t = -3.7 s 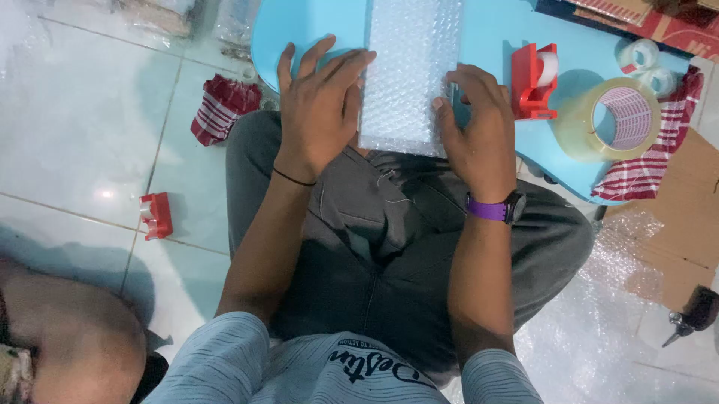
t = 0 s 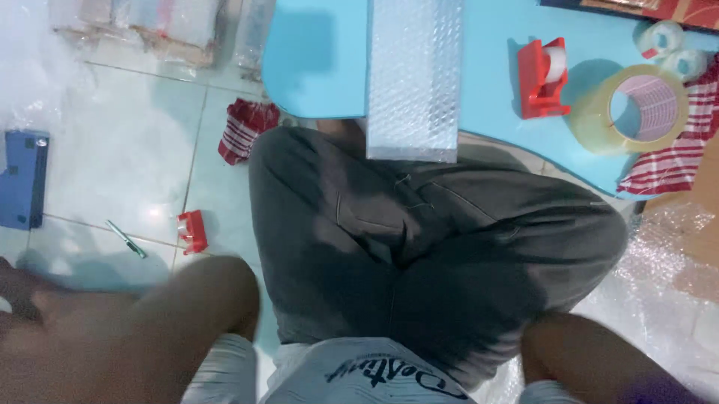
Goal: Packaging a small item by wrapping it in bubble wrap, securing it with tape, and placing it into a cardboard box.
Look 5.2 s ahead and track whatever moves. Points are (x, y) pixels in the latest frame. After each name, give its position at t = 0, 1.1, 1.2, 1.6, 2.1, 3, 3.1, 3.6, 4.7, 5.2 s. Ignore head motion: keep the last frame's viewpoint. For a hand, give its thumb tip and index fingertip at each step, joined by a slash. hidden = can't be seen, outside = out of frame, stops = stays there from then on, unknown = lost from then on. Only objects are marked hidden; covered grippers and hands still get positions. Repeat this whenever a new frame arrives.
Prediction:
bubble-wrapped flat item: (413, 73) (403, 105) (398, 87) (399, 58) (393, 56) (405, 56) (405, 56) (405, 56) (405, 56) (402, 66)
left hand: (342, 135)/(341, 114) (312, 60)/(307, 68) (290, 45)/(308, 40) (303, 39)/(281, 54) (304, 62)/(308, 49) (386, 88)/(377, 32) (386, 87)/(379, 32) (388, 88)/(378, 35) (384, 85)/(370, 25) (336, 132)/(348, 87)
right hand: (662, 169)/(688, 138) (495, 140)/(482, 119) (493, 131)/(490, 121) (478, 99)/(483, 88) (492, 98)/(505, 53) (422, 91)/(441, 43) (422, 90)/(441, 43) (424, 89)/(442, 46) (428, 87)/(459, 33) (449, 142)/(454, 88)

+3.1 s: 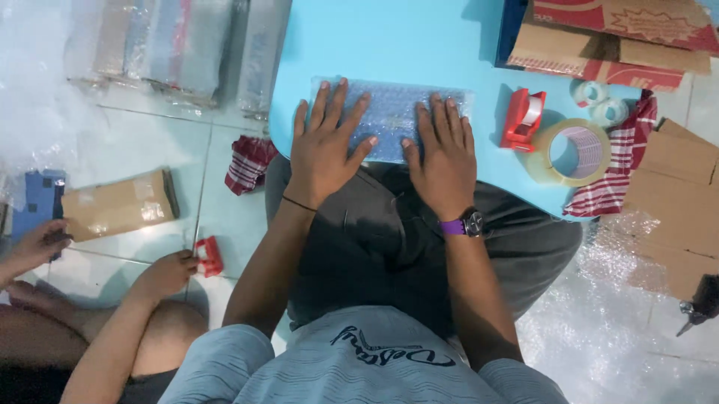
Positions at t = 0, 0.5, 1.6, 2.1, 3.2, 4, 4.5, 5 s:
bubble-wrapped flat item: (390, 121) (390, 121) (390, 121) (388, 130) (386, 100) (393, 113) stops
slit cardboard sheet: (593, 58) (593, 58) (593, 58) (593, 58) (593, 58) (593, 58) (618, 50) (656, 50)
stack of red-printed cardboard pieces: (624, 25) (624, 25) (624, 25) (624, 25) (624, 25) (624, 25) (652, 32) (646, 53)
left hand: (376, 138)/(368, 96) (377, 140)/(367, 99) (374, 138)/(361, 90) (336, 173)/(344, 139) (329, 94)/(305, 63) (445, 76)/(457, 54) (527, 21)/(528, 23) (559, 34)/(582, 1)
right hand: (404, 141)/(418, 104) (405, 141)/(418, 107) (409, 139)/(431, 96) (428, 179)/(430, 139) (452, 102)/(476, 72) (703, 91)/(692, 79) (684, 76)/outside outside

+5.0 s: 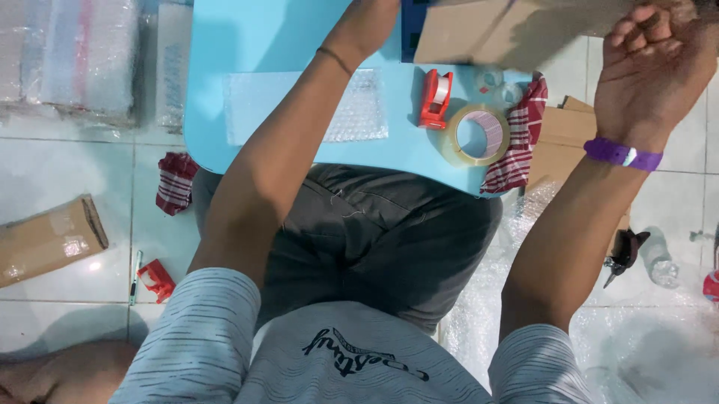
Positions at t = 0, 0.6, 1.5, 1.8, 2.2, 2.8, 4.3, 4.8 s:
slit cardboard sheet: (517, 30) (359, 109) (324, 182) (333, 187) (370, 187) (442, 186) hidden hidden
stack of red-printed cardboard pieces: (506, 33) (463, 75) (463, 75) (463, 75) (463, 75) (463, 75) hidden hidden
left hand: (431, 22)/outside (284, 106)/(280, 60) (284, 194)/(295, 196) (297, 208)/(307, 200) (299, 199)/(305, 161) (374, 169)/(403, 149) unknown
right hand: (678, 16)/(664, 16) (436, 100)/(432, 99) (432, 201)/(397, 179) (381, 214)/(388, 183) (399, 198)/(406, 189) (509, 175)/(511, 178) outside outside

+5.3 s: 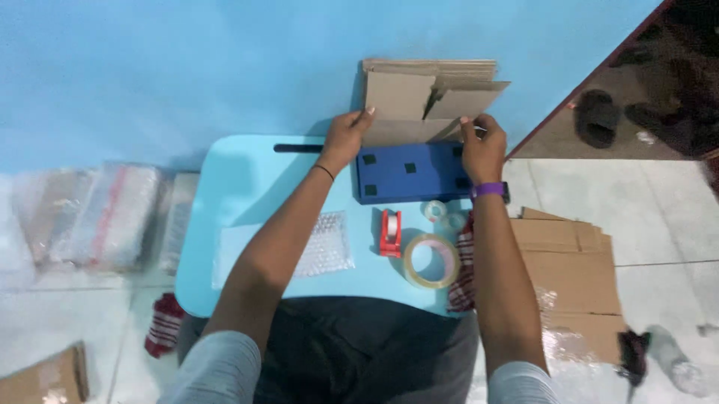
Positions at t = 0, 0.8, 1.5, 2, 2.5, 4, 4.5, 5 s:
bubble-wrapped flat item: (306, 247) (306, 247) (306, 247) (294, 255) (301, 263) (250, 263) (239, 274) (239, 274)
slit cardboard sheet: (425, 110) (379, 164) (278, 235) (243, 242) (252, 239) (279, 221) (282, 211) (230, 246)
stack of red-printed cardboard pieces: (438, 72) (414, 193) stops
left hand: (371, 113)/(374, 125) (295, 154)/(287, 179) (218, 231)/(209, 209) (186, 233)/(164, 228) (197, 233)/(177, 242) (210, 251)/(201, 243) unknown
right hand: (466, 118)/(471, 119) (440, 156)/(441, 170) (327, 216)/(331, 207) (313, 264)/(333, 240) (328, 263)/(343, 244) (319, 252)/(314, 231) (313, 212)/(322, 183) (316, 234)/(304, 228)

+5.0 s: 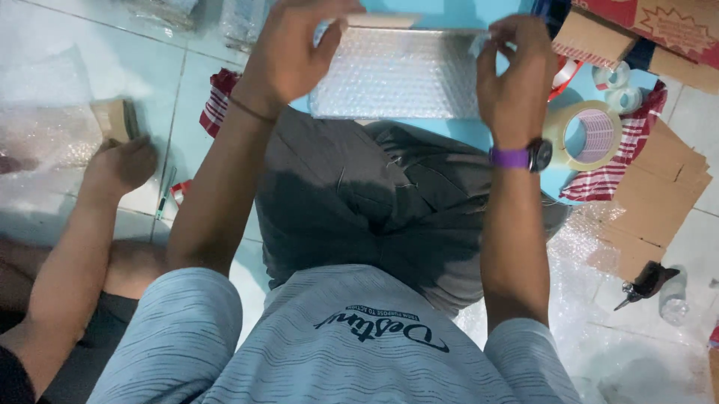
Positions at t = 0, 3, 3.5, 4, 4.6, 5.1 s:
bubble-wrapped flat item: (399, 73) (401, 59) (403, 64) (404, 63) (407, 61) (414, 56)
slit cardboard sheet: (384, 21) hidden hidden (383, 123) stops
right hand: (496, 46)/(490, 29) (403, 104)/(405, 57) (404, 106)/(405, 59) (405, 105)/(405, 59) (409, 123)/(409, 73) (390, 138)/(402, 88)

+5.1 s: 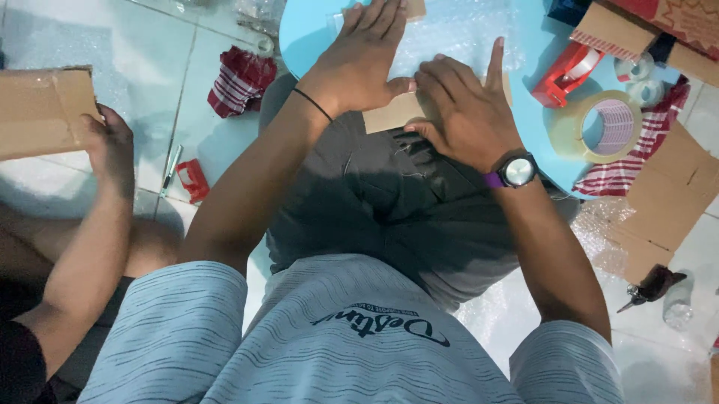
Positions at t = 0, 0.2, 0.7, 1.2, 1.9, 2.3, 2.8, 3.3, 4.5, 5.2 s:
bubble-wrapped flat item: (433, 39) (433, 39) (427, 37) (415, 37) (424, 38) (442, 42) (435, 43) (435, 67) (441, 83) (425, 112)
slit cardboard sheet: (395, 113) (393, 111) (402, 88) (402, 90) (410, 86) (419, 90) (414, 92) (461, 100) (379, 80) (376, 129)
left hand: (414, 80)/(406, 11) (411, 80)/(407, 12) (415, 72)/(404, 8) (401, 84)/(404, 9) (406, 90)/(408, 1) (398, 93)/(415, 10) (406, 82)/(414, 3) (384, 53)/(379, 20) (350, 89)/(342, 79) (316, 74)/(340, 90)
right hand: (402, 125)/(417, 73) (401, 116)/(417, 75) (408, 89)/(422, 73) (407, 79)/(443, 54) (420, 63)/(449, 59) (455, 56)/(473, 66) (468, 37)/(476, 30) (448, 122)/(463, 100) (483, 157)/(484, 147) (523, 130)/(511, 118)

